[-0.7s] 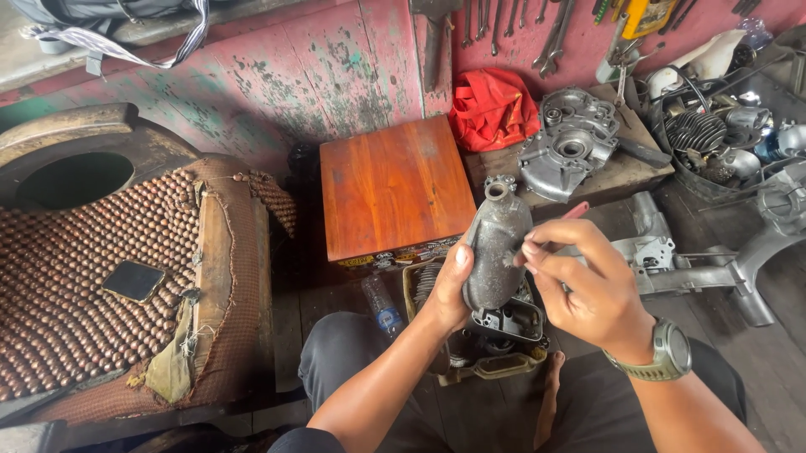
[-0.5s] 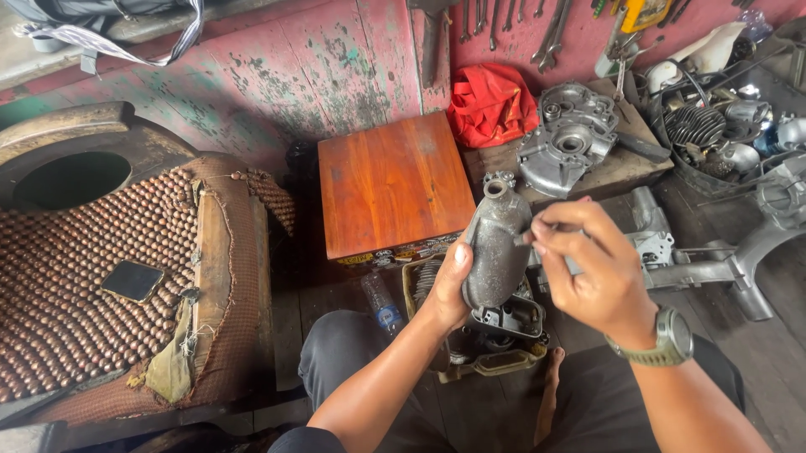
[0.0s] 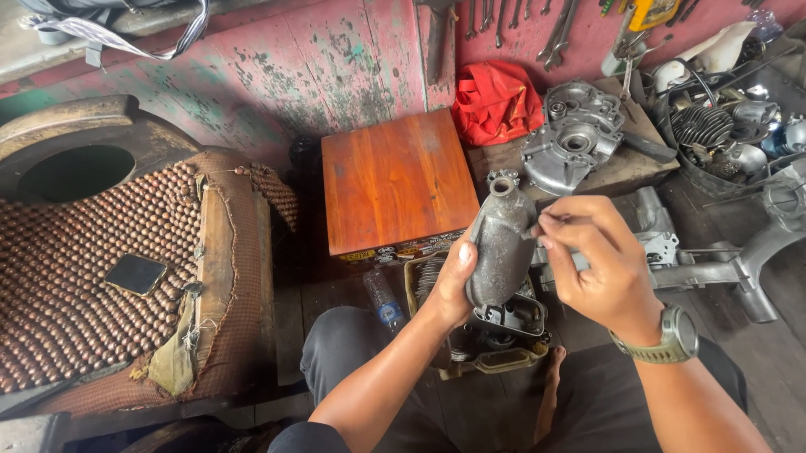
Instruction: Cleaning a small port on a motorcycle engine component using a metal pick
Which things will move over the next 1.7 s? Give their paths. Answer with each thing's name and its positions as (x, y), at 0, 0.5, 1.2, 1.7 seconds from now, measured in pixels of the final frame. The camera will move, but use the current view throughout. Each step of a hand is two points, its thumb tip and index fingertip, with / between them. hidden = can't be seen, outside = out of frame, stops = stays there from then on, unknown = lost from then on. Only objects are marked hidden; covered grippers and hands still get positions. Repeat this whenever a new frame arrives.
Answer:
small metal pick: (531, 233) (524, 248) (521, 249) (530, 232)
right hand: (547, 227)/(540, 225) (542, 240)/(527, 235) (538, 244)/(523, 239) (548, 234)/(545, 226)

